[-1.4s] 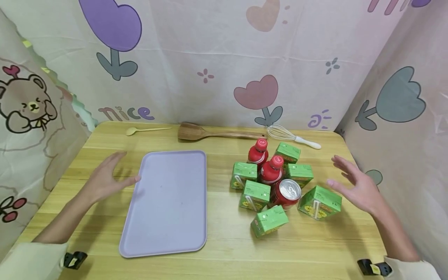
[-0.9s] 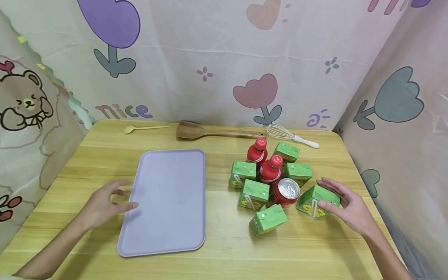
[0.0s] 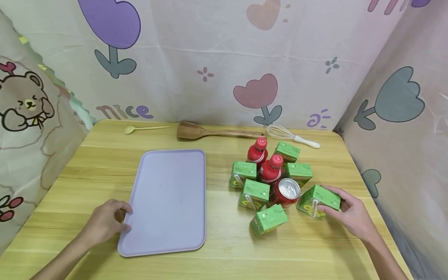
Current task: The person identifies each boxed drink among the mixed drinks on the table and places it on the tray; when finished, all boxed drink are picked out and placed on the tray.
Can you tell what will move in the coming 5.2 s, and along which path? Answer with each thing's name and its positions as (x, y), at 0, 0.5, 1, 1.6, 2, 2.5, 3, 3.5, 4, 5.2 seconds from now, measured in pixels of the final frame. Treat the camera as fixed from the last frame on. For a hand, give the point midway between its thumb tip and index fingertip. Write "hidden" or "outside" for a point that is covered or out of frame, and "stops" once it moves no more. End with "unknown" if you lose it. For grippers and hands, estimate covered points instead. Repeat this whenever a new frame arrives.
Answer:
lavender plastic tray: (167, 200) (167, 199) (174, 193) (179, 188) stops
green drink carton: (318, 201) (318, 201) (319, 202) (320, 201) (326, 193) (326, 183) (306, 167) (265, 160) (234, 164) (172, 164)
left hand: (123, 224) (123, 224) (130, 216) (137, 210) stops
right hand: (319, 198) (319, 198) (319, 199) (322, 198) (330, 190) (329, 177) (306, 159) (260, 150) (228, 154) (161, 156)

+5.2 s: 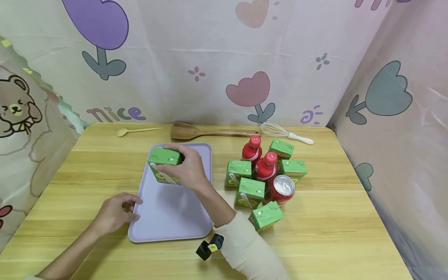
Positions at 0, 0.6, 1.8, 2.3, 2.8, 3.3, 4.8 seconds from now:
green drink carton: (165, 166) (163, 154) (159, 146) stops
right hand: (153, 157) (150, 146) (147, 138) (149, 137) (148, 132) (137, 146) (262, 217)

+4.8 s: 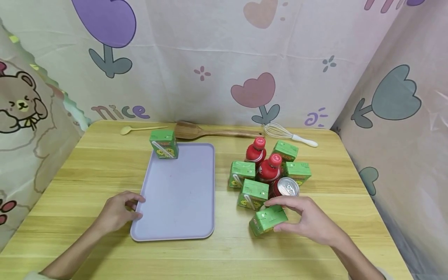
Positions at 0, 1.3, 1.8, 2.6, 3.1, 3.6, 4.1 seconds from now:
green drink carton: (269, 220) (268, 225) (268, 224) (265, 221) (252, 213) (231, 199) (207, 183)
right hand: (266, 219) (260, 226) (261, 225) (257, 220) (242, 213) (216, 197) (193, 178)

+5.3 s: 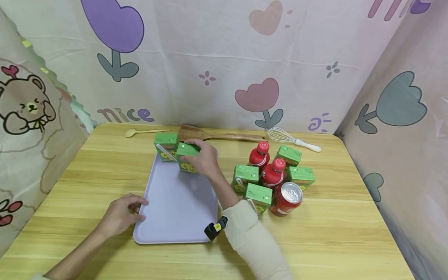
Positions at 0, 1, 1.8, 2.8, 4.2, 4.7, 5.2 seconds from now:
green drink carton: (189, 158) (192, 148) stops
right hand: (177, 150) (181, 141) (181, 141) (180, 144) (243, 194) stops

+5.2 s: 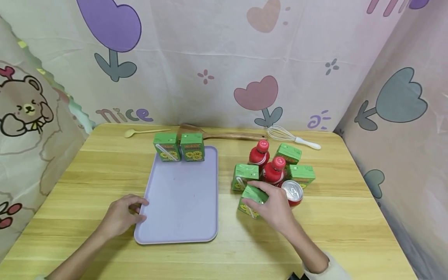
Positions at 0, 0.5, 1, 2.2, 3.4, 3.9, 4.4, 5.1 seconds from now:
green drink carton: (253, 201) (255, 201) (253, 199) (225, 184) (177, 165) (166, 166) (164, 165) (162, 165)
right hand: (242, 194) (245, 197) (244, 196) (212, 178) (163, 159) (151, 160) (148, 158) (147, 158)

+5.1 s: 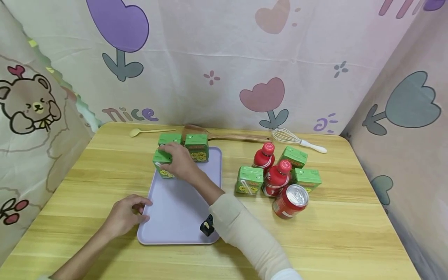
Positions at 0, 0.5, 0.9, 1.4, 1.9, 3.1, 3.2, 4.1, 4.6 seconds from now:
green drink carton: (249, 180) (249, 180) (249, 180) (249, 180) (247, 183) (246, 186) (246, 186) (239, 179) (221, 169)
right hand: (152, 158) (162, 162) (202, 172) (231, 173) (234, 175) (236, 178) (236, 178) (227, 170) (209, 161)

